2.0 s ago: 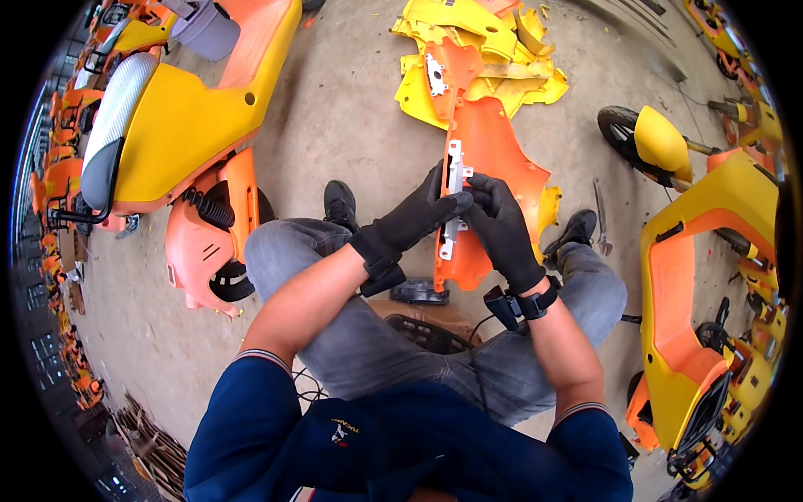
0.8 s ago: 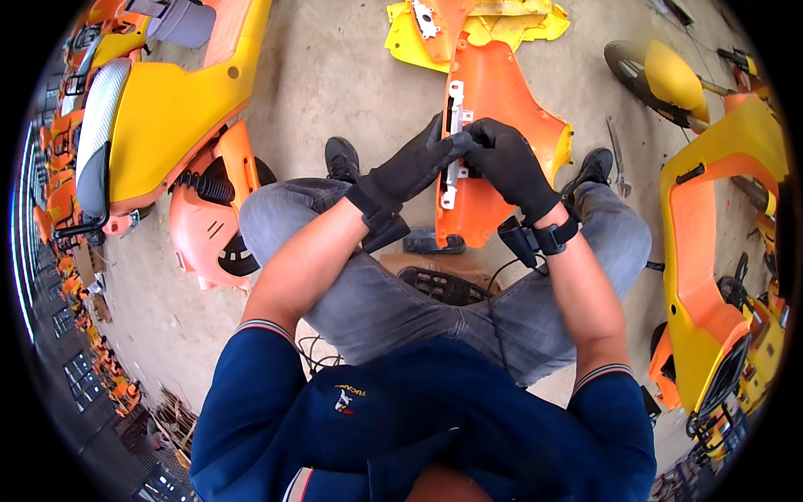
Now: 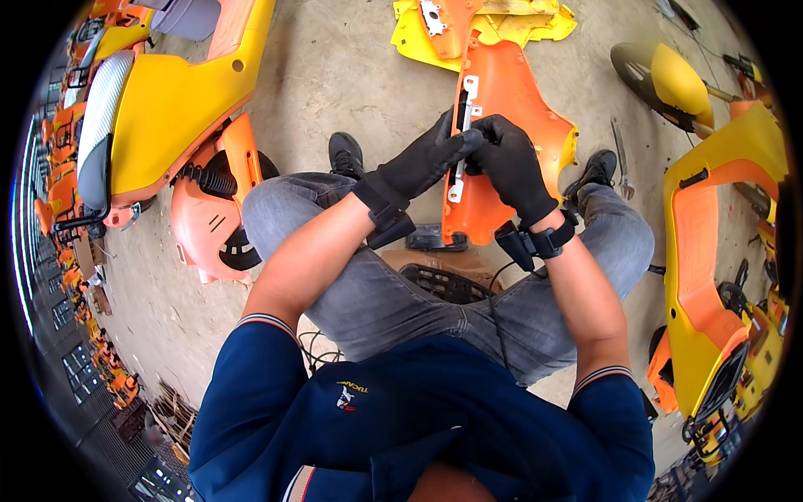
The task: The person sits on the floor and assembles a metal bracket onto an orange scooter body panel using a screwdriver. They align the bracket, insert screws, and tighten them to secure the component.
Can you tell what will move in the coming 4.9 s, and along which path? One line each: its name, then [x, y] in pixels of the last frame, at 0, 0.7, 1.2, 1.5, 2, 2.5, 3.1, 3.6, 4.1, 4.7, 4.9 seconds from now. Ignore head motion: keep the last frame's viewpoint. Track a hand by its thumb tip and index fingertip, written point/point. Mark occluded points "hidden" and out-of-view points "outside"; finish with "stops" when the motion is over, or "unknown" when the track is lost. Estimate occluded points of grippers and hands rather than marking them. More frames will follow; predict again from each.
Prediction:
orange scooter body panel: [512, 110] [508, 108] [512, 105] [512, 105] [504, 113] [488, 125] [488, 122] [495, 121] [495, 121] [489, 113] [476, 104]
white bracket with dark oval face: [464, 138] [461, 135] [462, 133] [463, 123] [455, 129] [444, 119] [441, 117] [449, 109] [446, 114] [442, 113] [429, 105]
left hand: [472, 130]/[484, 125] [473, 133]/[475, 106] [478, 149]/[485, 118] [473, 133]/[481, 120] [471, 147]/[474, 126] [456, 135]/[458, 114] [455, 130]/[455, 110] [458, 109]/[463, 99] [467, 122]/[476, 108] [456, 131]/[461, 109] [447, 117]/[448, 96]
right hand: [465, 134]/[468, 139] [462, 158]/[467, 134] [460, 162]/[469, 131] [466, 151]/[472, 130] [477, 155]/[468, 133] [531, 118]/[535, 103] [528, 133]/[520, 122] [538, 125]/[528, 118] [542, 120]/[528, 122] [545, 127]/[533, 110] [552, 118]/[542, 106]

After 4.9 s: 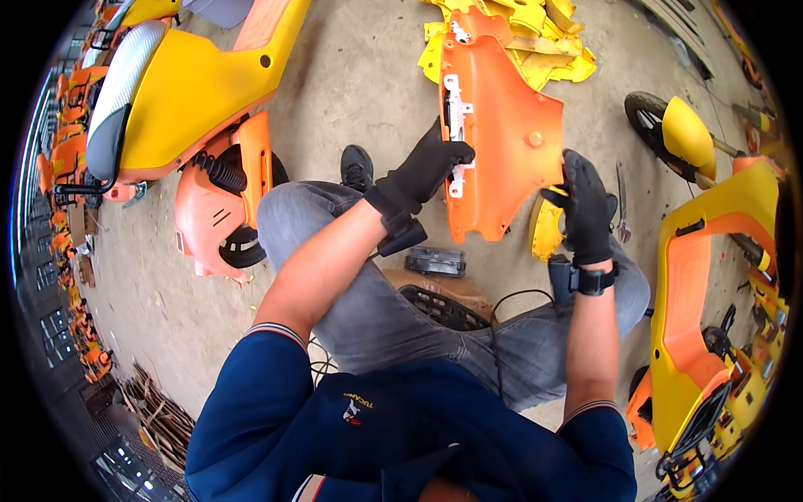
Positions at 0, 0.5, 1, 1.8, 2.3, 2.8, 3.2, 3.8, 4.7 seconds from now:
orange scooter body panel: [501, 141] [511, 132] [524, 140] [527, 143] [530, 140] [502, 157] [499, 163] [503, 160] [504, 156]
white bracket with dark oval face: [455, 134] [473, 145] [487, 147] [485, 153] [496, 147] [493, 163] [503, 158] stops
left hand: [471, 149]/[475, 128] [481, 171]/[475, 117] [484, 194]/[479, 121] [489, 185]/[485, 124] [488, 178]/[476, 120] [490, 174]/[467, 122] [502, 193]/[475, 123] [507, 206]/[475, 121] [514, 204]/[482, 124]
right hand: [569, 163]/[561, 149] [495, 159]/[489, 147] [489, 167]/[486, 157] [483, 170]/[494, 157] [486, 169]/[499, 136] [503, 173]/[502, 163] [519, 175]/[517, 154] [543, 158]/[519, 139] [527, 168]/[513, 143]

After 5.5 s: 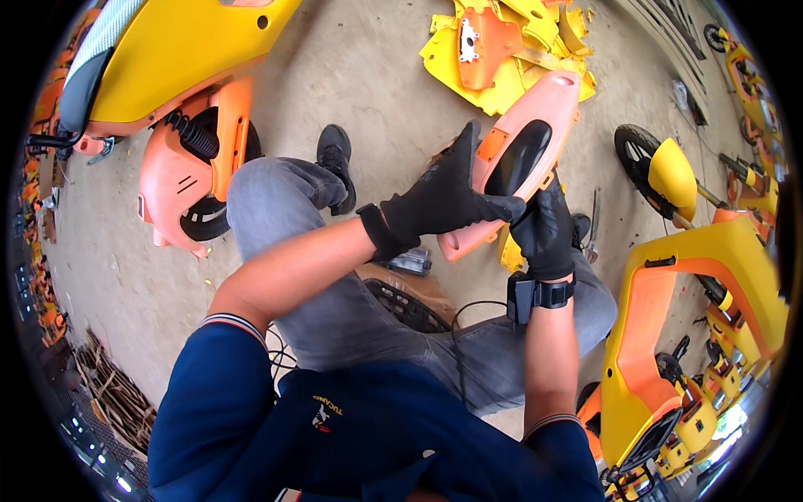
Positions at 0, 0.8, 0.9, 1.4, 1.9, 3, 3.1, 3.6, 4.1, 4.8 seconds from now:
orange scooter body panel: [516, 161] [521, 145] [519, 146] [526, 145] [533, 149] [537, 152] [539, 152] [540, 145] [541, 148] [521, 146]
white bracket with dark oval face: [518, 159] [520, 146] [517, 146] [525, 144] [532, 151] [534, 156] [537, 154] [528, 158] [491, 151] [472, 153]
left hand: [511, 213]/[475, 128] [524, 220]/[501, 142] [525, 219]/[501, 144] [519, 219]/[497, 131] [522, 219]/[500, 138] unknown
right hand: [546, 185]/[532, 151] [518, 190]/[523, 161] [519, 192]/[517, 168] [520, 198]/[523, 158] [534, 193]/[539, 158] [527, 207]/[536, 163] [527, 207]/[536, 161] [522, 212]/[525, 176] [473, 205]/[488, 176] [459, 212]/[477, 176]

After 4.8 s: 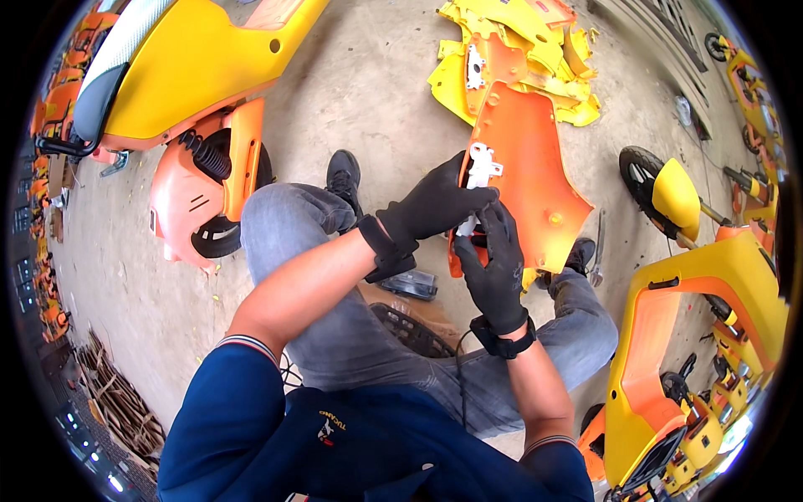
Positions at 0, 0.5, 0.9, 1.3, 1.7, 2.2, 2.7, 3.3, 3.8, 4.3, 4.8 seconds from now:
orange scooter body panel: [524, 176] [504, 169] [504, 173] [503, 189] [507, 188] [502, 188] [459, 149] [462, 134] [460, 135] [463, 132] [461, 128]
white bracket with dark oval face: [477, 183] [463, 177] [461, 176] [463, 185] [468, 176] [463, 173] [413, 116] stops
left hand: [492, 193]/[493, 171] [476, 178]/[475, 156] [476, 176]/[476, 160] [483, 170]/[479, 162] [495, 188]/[497, 171] [474, 194]/[478, 161] [424, 129]/[421, 119] [428, 127]/[423, 120] [431, 129]/[427, 123] stops
right hand: [464, 241]/[481, 207] [533, 223]/[558, 198] [535, 218]/[529, 201] [538, 221]/[532, 207] [542, 225]/[534, 208] [536, 228]/[531, 212] [520, 225]/[516, 227] [462, 237]/[468, 229] [469, 245]/[473, 246] [476, 247]/[478, 243] [477, 251]/[478, 251]

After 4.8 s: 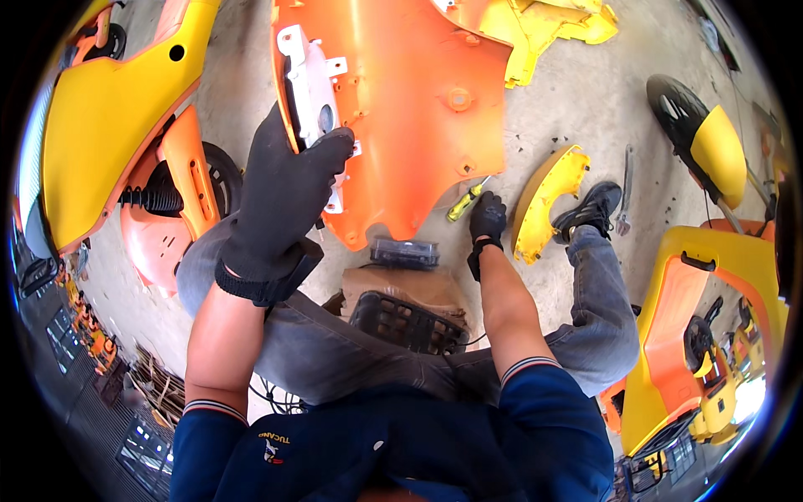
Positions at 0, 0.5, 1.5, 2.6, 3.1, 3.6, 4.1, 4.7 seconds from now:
orange scooter body panel: [395, 107] [406, 111] [491, 170] [504, 177] [499, 180] [491, 193] [489, 208] [492, 217]
white bracket with dark oval face: [316, 107] [326, 106] [458, 141] [477, 153] [476, 153] [480, 156] [487, 165] [493, 173]
small black screwdriver: hidden hidden [483, 328] [494, 320] [494, 317] [500, 322] [497, 301] [496, 294]
left hand: [347, 133]/[336, 116] [355, 139]/[346, 103] [439, 189]/[439, 159] [454, 201]/[460, 171] [451, 202]/[460, 171] [452, 203]/[463, 171] [456, 211]/[472, 157] [457, 218]/[467, 161]
right hand: [482, 202]/[484, 201] [490, 191]/[490, 188] [483, 220]/[480, 213] [498, 212]/[497, 204] [500, 206]/[499, 195] [509, 205]/[510, 187] [500, 192]/[512, 173] [496, 189]/[509, 176]

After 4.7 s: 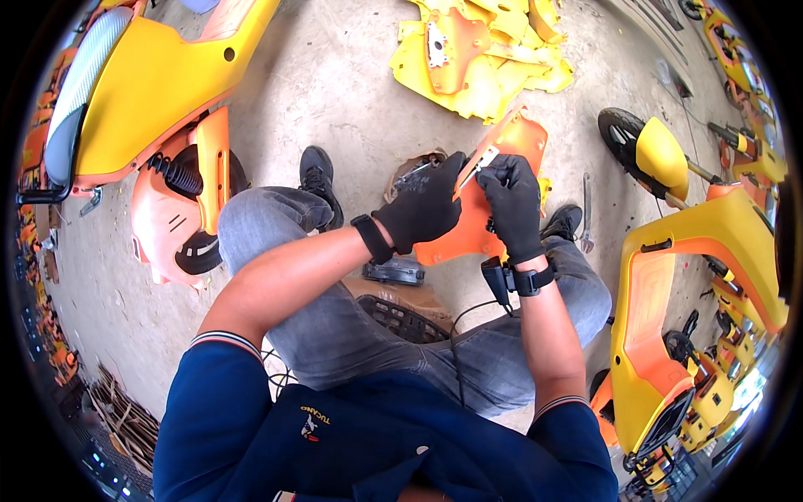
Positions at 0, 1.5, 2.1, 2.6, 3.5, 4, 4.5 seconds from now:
orange scooter body panel: [479, 198] [480, 197] [479, 200] [483, 187] [476, 184] [465, 226] [466, 225]
white bracket with dark oval face: [479, 166] [492, 169] [487, 172] [474, 155] [456, 149] [455, 185] [466, 177]
small black screwdriver: [492, 225] [494, 223] [491, 225] [509, 228] [552, 222] [507, 230] [482, 205]
left hand: [454, 200]/[461, 158] [466, 201]/[470, 160] [465, 198]/[470, 163] [458, 185]/[459, 147] [443, 179]/[445, 152] [434, 212]/[441, 190] [442, 204]/[448, 188]
right hand: [482, 174]/[490, 166] [489, 174]/[492, 182] [487, 173]/[487, 177] [509, 168]/[500, 157] [558, 204]/[558, 183] [499, 235]/[502, 211] [482, 213]/[487, 191]

